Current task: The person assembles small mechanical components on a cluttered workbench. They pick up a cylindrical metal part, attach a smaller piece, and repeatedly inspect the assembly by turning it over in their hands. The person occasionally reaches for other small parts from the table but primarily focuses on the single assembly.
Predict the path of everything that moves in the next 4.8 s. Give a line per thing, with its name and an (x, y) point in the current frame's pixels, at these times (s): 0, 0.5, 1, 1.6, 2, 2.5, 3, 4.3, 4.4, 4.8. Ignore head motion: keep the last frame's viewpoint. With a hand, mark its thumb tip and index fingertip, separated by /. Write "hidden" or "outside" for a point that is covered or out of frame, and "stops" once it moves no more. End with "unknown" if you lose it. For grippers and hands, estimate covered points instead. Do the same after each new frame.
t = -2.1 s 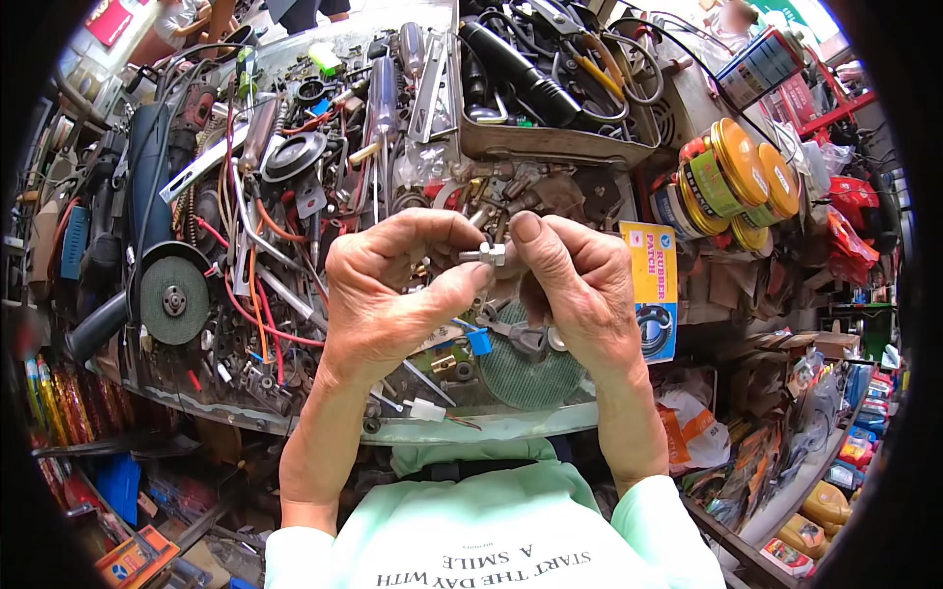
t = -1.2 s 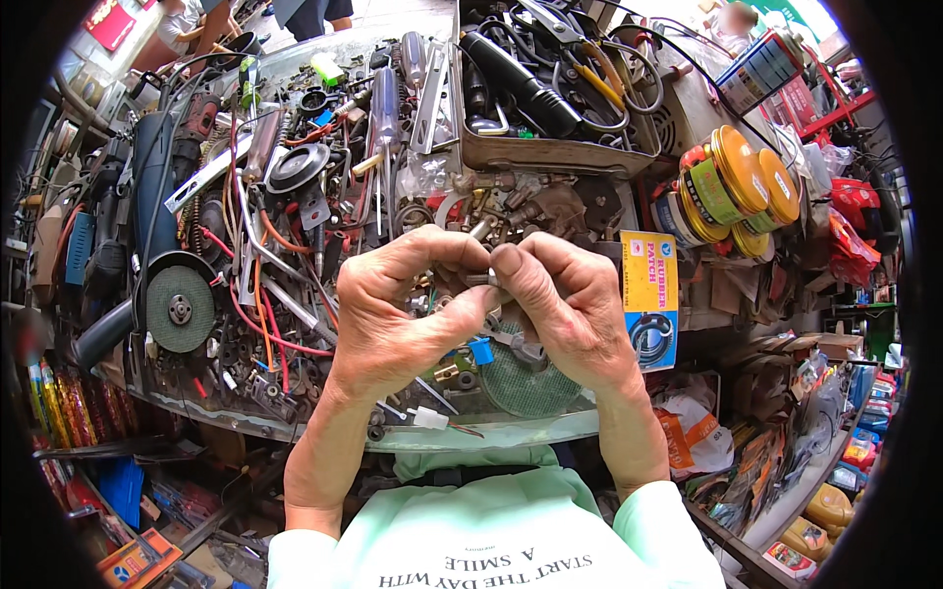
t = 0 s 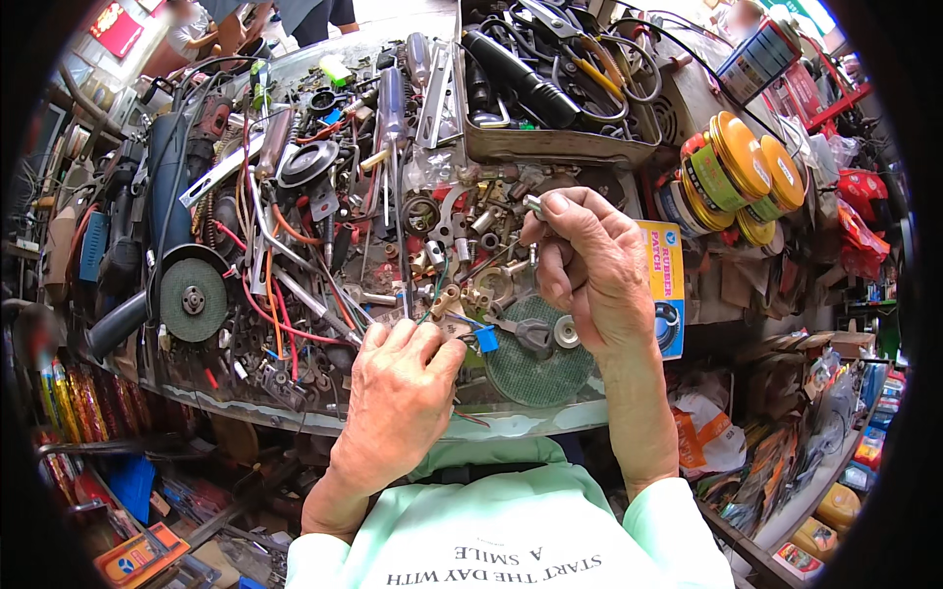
silver threaded fitting with hex nut: (535, 205) (516, 218) (506, 229) (517, 222) (536, 202) (535, 199) (483, 248) (460, 264) stops
left hand: (448, 371)/(452, 353) (363, 280)/(358, 248) (441, 321)/(445, 296) (423, 257)/(416, 235) (434, 269)/(428, 241) (431, 240)/(436, 213) (480, 267)/(486, 225) (450, 246)/(465, 213) (453, 242)/(464, 219) (447, 231)/(459, 199)
right hand: (556, 196)/(537, 211) (525, 218)/(519, 205) (512, 228)/(508, 221) (524, 220)/(519, 201) (553, 206)/(538, 187) (548, 204)/(538, 182) (486, 257)/(491, 235) (469, 282)/(473, 248) (469, 286)/(474, 251) (474, 278)/(481, 243)

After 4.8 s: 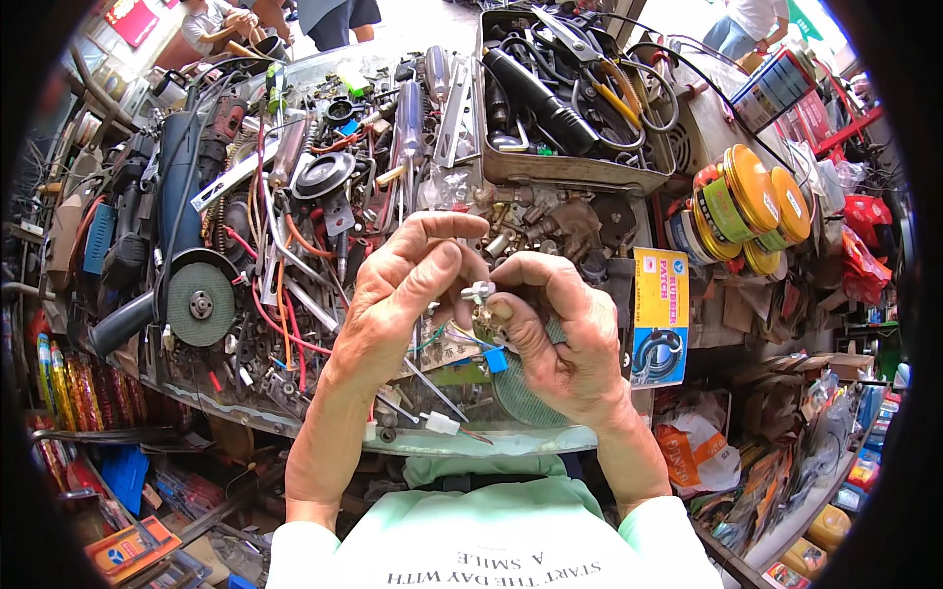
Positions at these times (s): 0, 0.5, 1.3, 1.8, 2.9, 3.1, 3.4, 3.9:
left hand: (464, 256)/(476, 222) (483, 290)/(488, 226) (466, 269)/(499, 308) (481, 269)/(502, 281) (253, 483)/(247, 470) outside outside outside
right hand: (488, 303)/(497, 270) (494, 303)/(502, 270) (501, 310)/(518, 275) (500, 307)/(519, 275) (493, 287)/(498, 258) (504, 299)/(504, 271) (505, 290)/(501, 280) (516, 303)/(521, 290)

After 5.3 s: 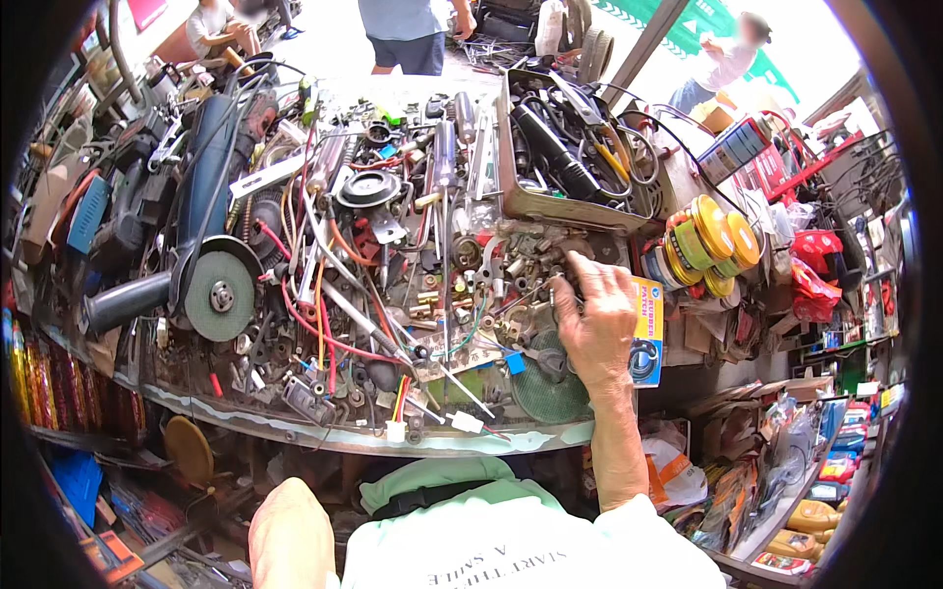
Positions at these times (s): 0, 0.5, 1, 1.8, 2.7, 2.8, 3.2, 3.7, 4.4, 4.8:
right hand: (555, 284)/(575, 256) (474, 363)/(484, 321) (506, 364)/(512, 313) (552, 244)/(570, 238) (544, 290)/(526, 285) (539, 295)/(524, 285) (544, 300)/(530, 277) (543, 297)/(533, 269) (541, 291)/(525, 284) (542, 291)/(529, 283)

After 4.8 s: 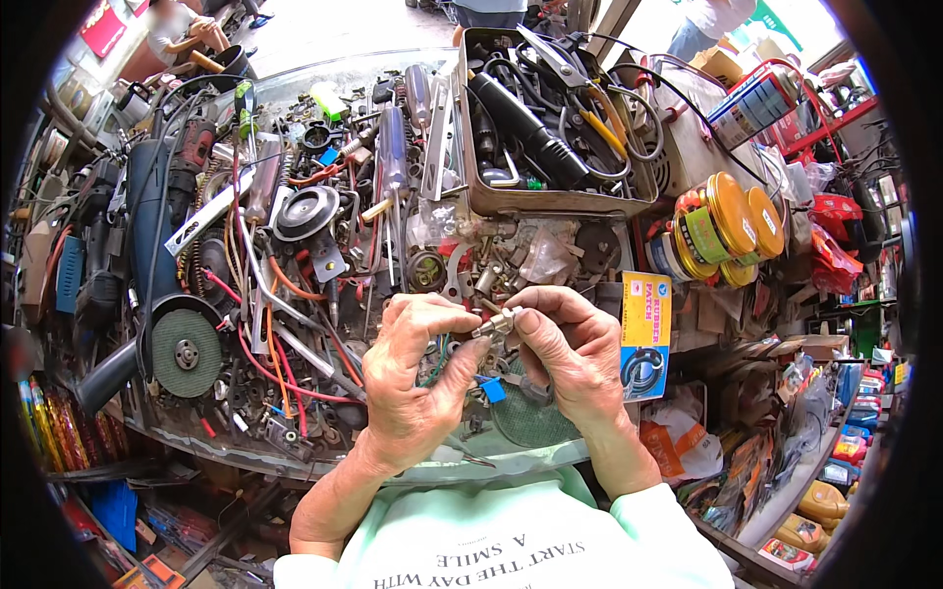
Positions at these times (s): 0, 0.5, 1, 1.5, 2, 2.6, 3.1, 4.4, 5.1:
silver threaded fitting with hex nut: (500, 321) (497, 331) (500, 339) (496, 335) (492, 336) (499, 328) (476, 327) (431, 305) (449, 308)
left hand: (484, 344)/(471, 320) (487, 344)/(476, 330) (484, 350)/(477, 332) (486, 348)/(471, 332) (486, 348)/(472, 333) (488, 354)/(473, 330) (463, 347)/(463, 319) (428, 323)/(423, 310) (448, 326)/(439, 315)
right hand: (522, 318)/(508, 303) (509, 339)/(504, 312) (499, 359)/(507, 328) (511, 341)/(511, 330) (502, 340)/(497, 319) (518, 325)/(504, 304) (510, 323)/(526, 279) (578, 240)/(588, 232) (582, 268)/(565, 251)

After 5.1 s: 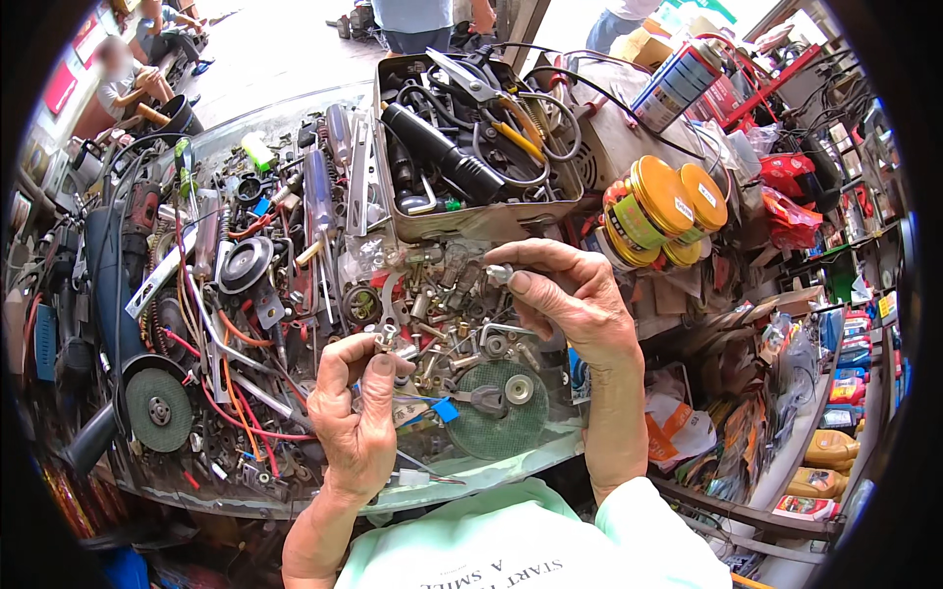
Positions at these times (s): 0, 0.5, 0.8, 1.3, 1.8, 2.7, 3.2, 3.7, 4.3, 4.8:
silver threaded fitting with hex nut: (386, 337) (447, 342) (449, 335) (454, 321) hidden hidden hidden hidden hidden hidden
short silver bolt: (498, 274) (532, 241) (532, 236) (494, 265) (454, 297) hidden hidden hidden hidden hidden
left hand: (386, 355)/(379, 345) (436, 357)/(435, 338) (495, 271)/(491, 249) (436, 333)/(444, 307) (386, 339)/(385, 326) (360, 342)/(367, 321) (337, 345)/(334, 328) (363, 347)/(354, 332) (375, 378)/(372, 361) (417, 397)/(426, 372)
right hand: (509, 279)/(492, 264) (544, 249)/(531, 222) (545, 242)/(527, 219) (492, 276)/(450, 263) (459, 302)/(461, 285) (426, 310)/(421, 290) (414, 334)/(420, 308) (449, 297)/(456, 282) (456, 316)/(457, 290) (453, 316)/(464, 295)

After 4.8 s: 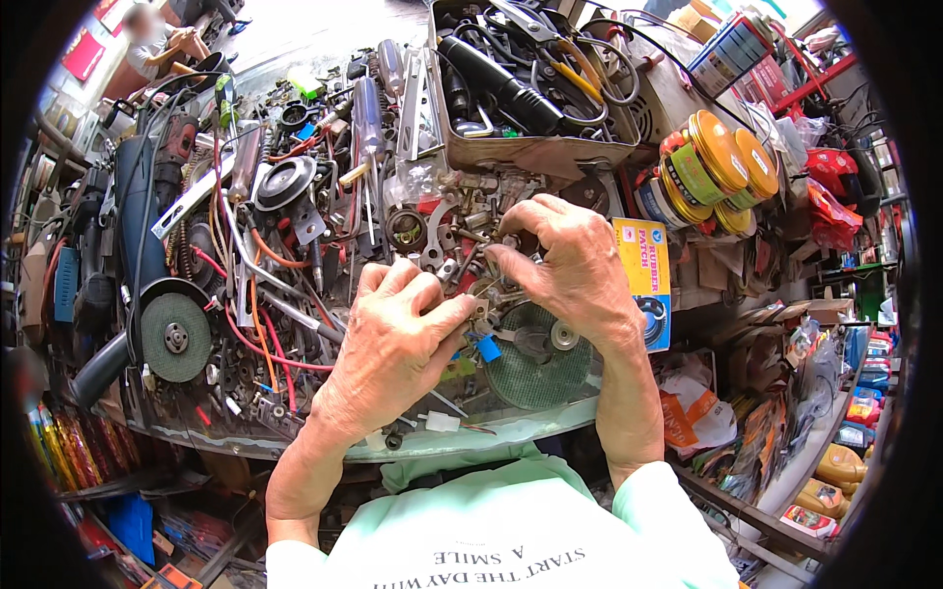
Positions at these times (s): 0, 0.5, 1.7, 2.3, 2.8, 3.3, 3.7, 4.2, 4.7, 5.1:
short silver bolt: hidden hidden (468, 246) (448, 275) (459, 289) (455, 293) (451, 289) (456, 282) (461, 278) (453, 267)
brass hex nut: hidden hidden (404, 277) (437, 280) (452, 292) (451, 296) (445, 292) (450, 288) hidden hidden
left hand: (454, 334)/(467, 306) (435, 306)/(441, 291) (370, 253)/(398, 265) (430, 294)/(437, 261) (440, 305)/(448, 269) (448, 310)/(451, 266) (448, 306)/(452, 269) (444, 310)/(439, 282) (453, 315)/(445, 285) (458, 309)/(454, 283)
right hand: (500, 251)/(513, 230) (521, 208)/(533, 191) (461, 263)/(483, 219) (443, 287)/(455, 251) (443, 287)/(470, 268) (443, 280)/(470, 270) (446, 284)/(464, 285) (456, 288)/(455, 260) (451, 286)/(463, 277) (465, 264)/(484, 256)

